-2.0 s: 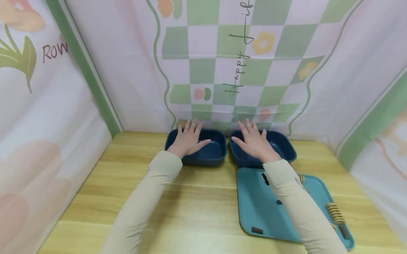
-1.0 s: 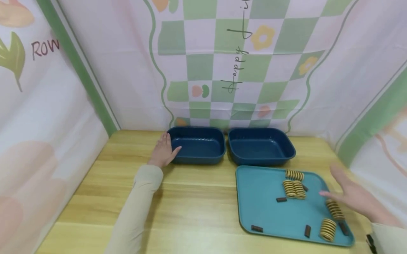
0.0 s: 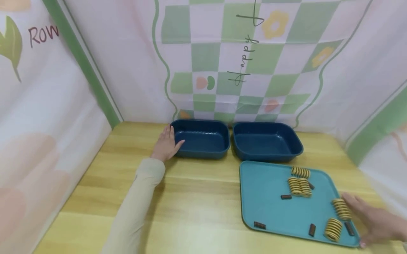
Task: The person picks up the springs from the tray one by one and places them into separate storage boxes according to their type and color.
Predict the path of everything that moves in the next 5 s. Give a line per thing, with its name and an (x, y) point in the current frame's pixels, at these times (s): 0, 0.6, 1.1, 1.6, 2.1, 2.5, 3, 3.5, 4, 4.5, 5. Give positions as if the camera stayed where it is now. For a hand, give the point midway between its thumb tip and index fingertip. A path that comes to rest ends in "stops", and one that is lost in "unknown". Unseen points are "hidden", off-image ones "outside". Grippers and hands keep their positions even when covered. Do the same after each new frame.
teal tray: (294, 202) (282, 199) (261, 195) (246, 194) (236, 194) (231, 194) stops
yellow spring: (305, 187) (305, 187) (305, 187) (305, 187) (305, 187) (305, 187) (305, 187) (305, 187) (305, 187) (305, 187) (271, 182)
right hand: (359, 218) (343, 214) (318, 207) (303, 207) (292, 206) (287, 205) (287, 207) (281, 191) (278, 183) stops

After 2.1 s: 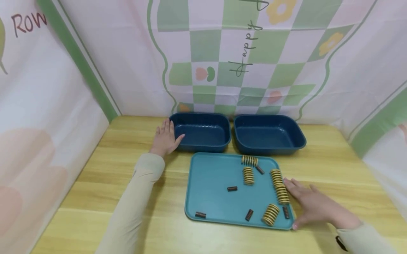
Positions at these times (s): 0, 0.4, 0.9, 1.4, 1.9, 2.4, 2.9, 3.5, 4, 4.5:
yellow spring: (277, 178) (277, 178) (277, 178) (277, 178) (277, 178) (277, 178) (275, 178) (272, 178) (268, 174) (259, 158)
right hand: (295, 202) (290, 201) (290, 202) (284, 187) (281, 178) (280, 175) (280, 176) (276, 178) (273, 174) (266, 158)

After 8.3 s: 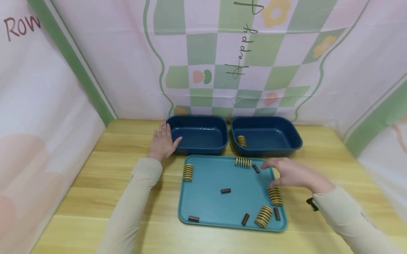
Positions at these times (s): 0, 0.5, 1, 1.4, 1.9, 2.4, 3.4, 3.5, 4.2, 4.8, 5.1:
yellow spring: (275, 196) (274, 195) (273, 194) (273, 193) (274, 193) (274, 193) (238, 179) (235, 178) (230, 169) (236, 161) (237, 158)
right hand: (274, 177) (279, 195) (276, 194) (276, 193) (277, 193) (277, 194) (242, 179) (239, 178) (234, 169) (242, 161) (241, 159)

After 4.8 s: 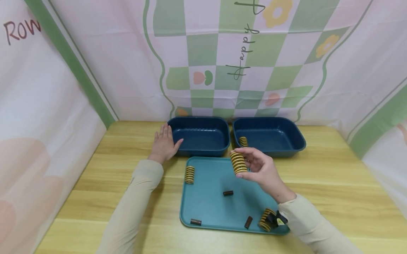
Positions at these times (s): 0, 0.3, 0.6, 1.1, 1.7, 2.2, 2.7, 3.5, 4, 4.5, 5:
yellow spring: (238, 163) (239, 161) (243, 156) (248, 139) (254, 139) (252, 141) (250, 141) stops
right hand: (244, 163) (244, 161) (248, 156) (253, 139) (258, 139) (257, 141) (255, 143) (255, 141) (259, 138) (254, 169) (263, 207)

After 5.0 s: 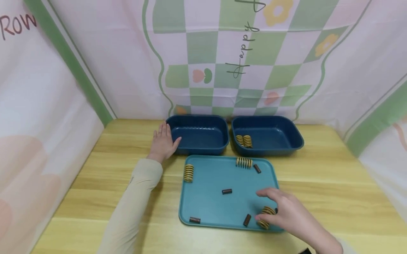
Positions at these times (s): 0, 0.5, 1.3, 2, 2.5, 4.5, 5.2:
yellow spring: (266, 217) (266, 216) (268, 215) (265, 216) (254, 202) (253, 151) (256, 135)
right hand: (262, 205) (265, 215) (272, 218) (270, 216) (256, 200) (260, 150) (261, 134)

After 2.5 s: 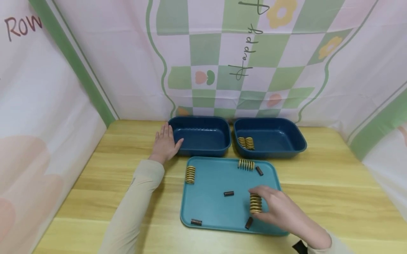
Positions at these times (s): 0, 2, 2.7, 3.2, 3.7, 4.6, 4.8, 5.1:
yellow spring: (256, 204) (256, 153) (259, 137) (258, 141) (259, 143) stops
right hand: (258, 203) (263, 152) (263, 136) (263, 142) (263, 143) (260, 143) stops

